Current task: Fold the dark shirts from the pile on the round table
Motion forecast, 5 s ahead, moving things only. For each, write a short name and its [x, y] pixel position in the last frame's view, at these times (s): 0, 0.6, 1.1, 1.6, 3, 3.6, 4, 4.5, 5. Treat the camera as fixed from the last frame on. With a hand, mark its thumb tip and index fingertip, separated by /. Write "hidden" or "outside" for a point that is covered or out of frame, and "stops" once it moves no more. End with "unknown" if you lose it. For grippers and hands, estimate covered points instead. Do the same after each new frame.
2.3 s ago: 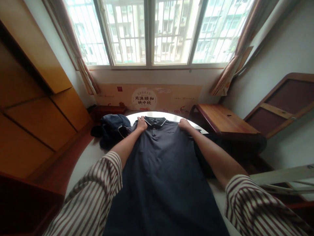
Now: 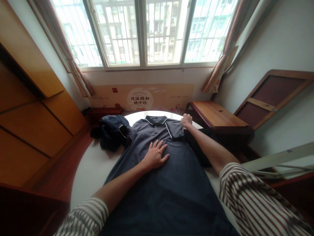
left hand: [170, 156]/[168, 145] [169, 156]/[168, 145] [151, 124]/[151, 127] [140, 119]/[140, 119] [121, 207]/[128, 205] [109, 206]/[122, 196] [103, 198]/[105, 196] [85, 211]/[83, 216] [87, 233]/outside
right hand: [175, 119]/[177, 118] [187, 123]/[186, 117] [184, 121]/[183, 121] [172, 118]/[174, 117] [217, 213]/[205, 205] [228, 210]/[215, 190] [243, 208]/[224, 183] [256, 214]/[231, 196] [249, 225]/[226, 212]

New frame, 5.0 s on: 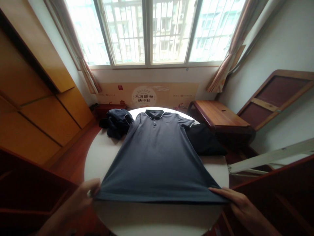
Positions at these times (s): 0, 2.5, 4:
right hand: [227, 199]/[210, 190] [129, 221]/[116, 194] [154, 213]/[147, 206]

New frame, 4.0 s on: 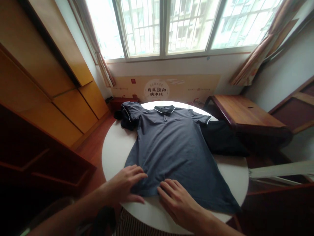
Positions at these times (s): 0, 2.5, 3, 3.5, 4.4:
left hand: [144, 194]/[147, 177] [169, 137]/[168, 129] [160, 115]/[161, 115] [156, 110]/[156, 109] [170, 145]/[173, 135]

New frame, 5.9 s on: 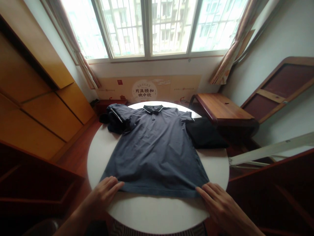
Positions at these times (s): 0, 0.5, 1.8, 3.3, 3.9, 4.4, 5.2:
left hand: [113, 187]/[124, 184] [102, 187]/[109, 185] unknown
right hand: [208, 196]/[195, 190] [216, 199]/[205, 190] [230, 192]/[212, 176] [193, 115]/[194, 117] [180, 107]/[181, 104] [175, 109]/[179, 110] [157, 117]/[157, 116]

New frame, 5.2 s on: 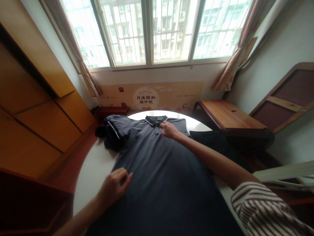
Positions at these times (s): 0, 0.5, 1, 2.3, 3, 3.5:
dark grey polo shirt with white trim: [158, 164] [156, 166] [157, 166] [159, 167] [162, 169] [162, 171]
left hand: [129, 171]/[124, 179] [120, 126]/[111, 121] [141, 126]/[142, 123] [141, 141]/[139, 142] outside outside
right hand: [160, 130]/[160, 129] [144, 155]/[143, 147] [143, 155]/[143, 147] [143, 157]/[142, 151] outside outside

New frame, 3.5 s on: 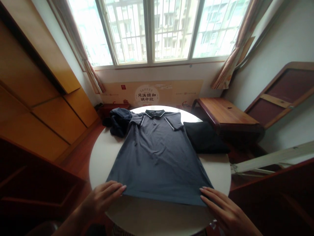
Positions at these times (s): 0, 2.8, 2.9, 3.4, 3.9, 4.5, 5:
dark grey polo shirt with white trim: [158, 150] [161, 147] [159, 139] [159, 132] [159, 132] [158, 136] [157, 165]
left hand: [115, 194]/[127, 189] [97, 123]/[99, 122] [108, 115]/[109, 116] [136, 108]/[134, 106] [142, 138]/[141, 135] [132, 151]/[136, 153] [134, 177]/[134, 178]
right hand: [215, 207]/[198, 197] [235, 132]/[233, 129] [219, 121]/[218, 121] [186, 111]/[187, 109] [180, 139]/[179, 137] [188, 157]/[185, 160] [188, 201]/[182, 194]

